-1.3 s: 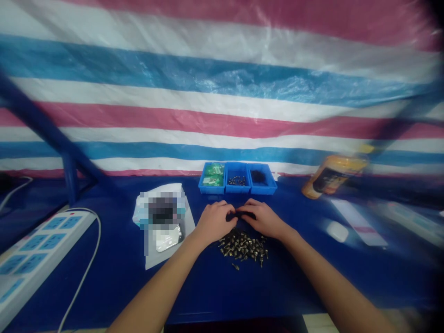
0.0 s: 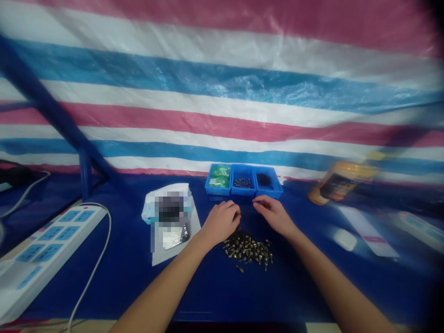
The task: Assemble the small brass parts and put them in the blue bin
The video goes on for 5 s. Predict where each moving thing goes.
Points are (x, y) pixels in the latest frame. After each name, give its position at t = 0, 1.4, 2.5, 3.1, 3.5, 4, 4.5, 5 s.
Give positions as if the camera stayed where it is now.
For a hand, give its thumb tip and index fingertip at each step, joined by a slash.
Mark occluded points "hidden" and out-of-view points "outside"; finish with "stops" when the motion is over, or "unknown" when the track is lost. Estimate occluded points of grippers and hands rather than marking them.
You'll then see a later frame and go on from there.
left hand: (239, 215)/(240, 217) (236, 217)/(237, 214) (234, 203)/(227, 206) (221, 193)/(213, 194) (219, 195)/(209, 195) (240, 213)/(237, 209) (239, 218)/(239, 219) (248, 215)/(249, 215)
right hand: (255, 204)/(254, 203) (258, 209)/(257, 203) (259, 218)/(249, 215) (256, 213)/(250, 215) (253, 217)/(250, 217) (254, 209)/(264, 219) (265, 196)/(265, 198) (249, 212)/(247, 217)

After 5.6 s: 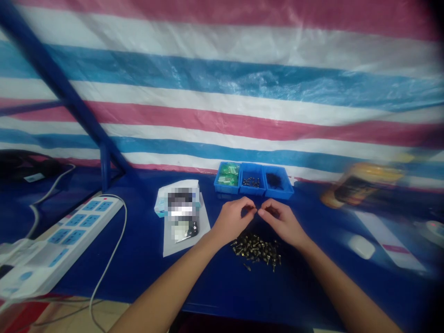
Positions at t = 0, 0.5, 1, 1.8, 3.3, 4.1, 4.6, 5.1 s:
left hand: (254, 211)/(257, 210) (256, 214)/(256, 208) (247, 204)/(245, 202) (237, 201)/(225, 199) (254, 214)/(249, 209) (250, 213)/(248, 210) (255, 211)/(255, 218) (256, 211)/(255, 211)
right hand: (259, 211)/(261, 214) (260, 208)/(261, 216) (263, 215)/(262, 211) (258, 226)/(256, 227) (267, 201)/(272, 214) (262, 218)/(259, 221) (258, 215)/(257, 211) (263, 205)/(266, 217)

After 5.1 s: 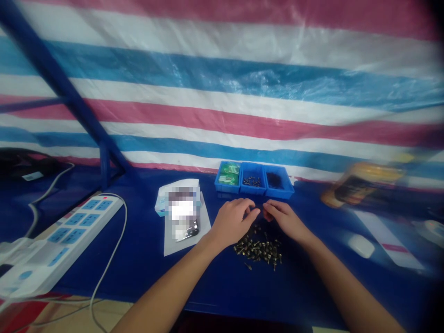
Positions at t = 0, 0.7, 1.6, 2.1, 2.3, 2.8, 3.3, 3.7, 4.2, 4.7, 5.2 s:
left hand: (257, 210)/(256, 210) (239, 201)/(230, 201) (252, 211)/(250, 212) (235, 193)/(234, 192) (228, 190)/(221, 181) (229, 187)/(223, 176) (250, 207)/(251, 198) (251, 212)/(253, 205) (251, 216)/(254, 207) (254, 218)/(255, 212) (255, 219)/(254, 220)
right hand: (264, 204)/(267, 216) (256, 224)/(253, 215) (259, 212)/(253, 210) (261, 207)/(266, 206) (263, 206)/(263, 204) (267, 199)/(268, 213) (281, 190)/(282, 186) (260, 224)/(255, 223) (259, 221)/(256, 222) (259, 219)/(257, 221) (260, 214)/(257, 214)

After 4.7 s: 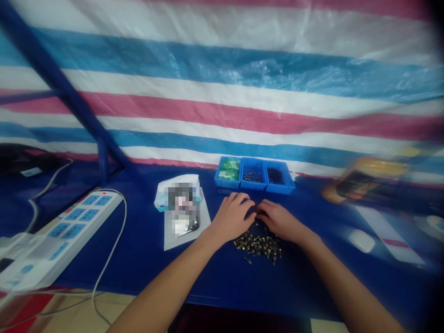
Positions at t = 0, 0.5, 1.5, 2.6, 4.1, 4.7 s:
right hand: (259, 214)/(257, 216) (260, 209)/(257, 210) (262, 219)/(256, 218) (267, 203)/(275, 212) (257, 220)/(250, 219) (261, 211)/(250, 210)

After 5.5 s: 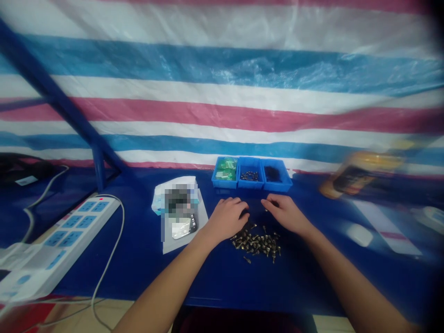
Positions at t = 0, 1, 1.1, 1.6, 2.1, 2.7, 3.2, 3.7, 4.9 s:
small brass part: hidden hidden hidden hidden (248, 213) (249, 213) (255, 203) (265, 192) hidden
right hand: (262, 201)/(272, 212) (262, 198)/(258, 196) (259, 203)/(256, 199) (251, 219)/(248, 217) (252, 213)/(250, 216) (254, 212)/(251, 214) (257, 201)/(260, 212) (267, 194)/(266, 197) (261, 202)/(256, 201)

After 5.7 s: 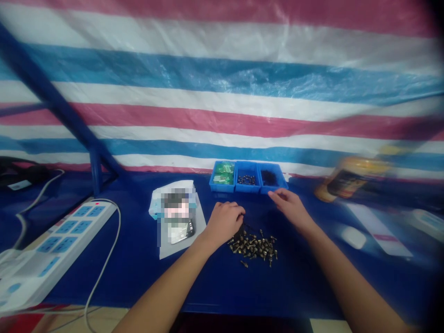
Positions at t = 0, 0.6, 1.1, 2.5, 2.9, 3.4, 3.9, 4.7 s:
left hand: (242, 215)/(246, 217) (243, 213)/(247, 213) (247, 209)/(248, 206) (241, 210)/(243, 211) (243, 204)/(248, 201) (245, 207)/(247, 206) (245, 210)/(246, 211) (251, 213)/(253, 211)
right hand: (270, 192)/(274, 199) (253, 212)/(249, 214) (268, 192)/(269, 193) (252, 218)/(249, 220) (257, 209)/(253, 207) (259, 202)/(258, 206) (271, 191)/(274, 186) (254, 207)/(255, 214)

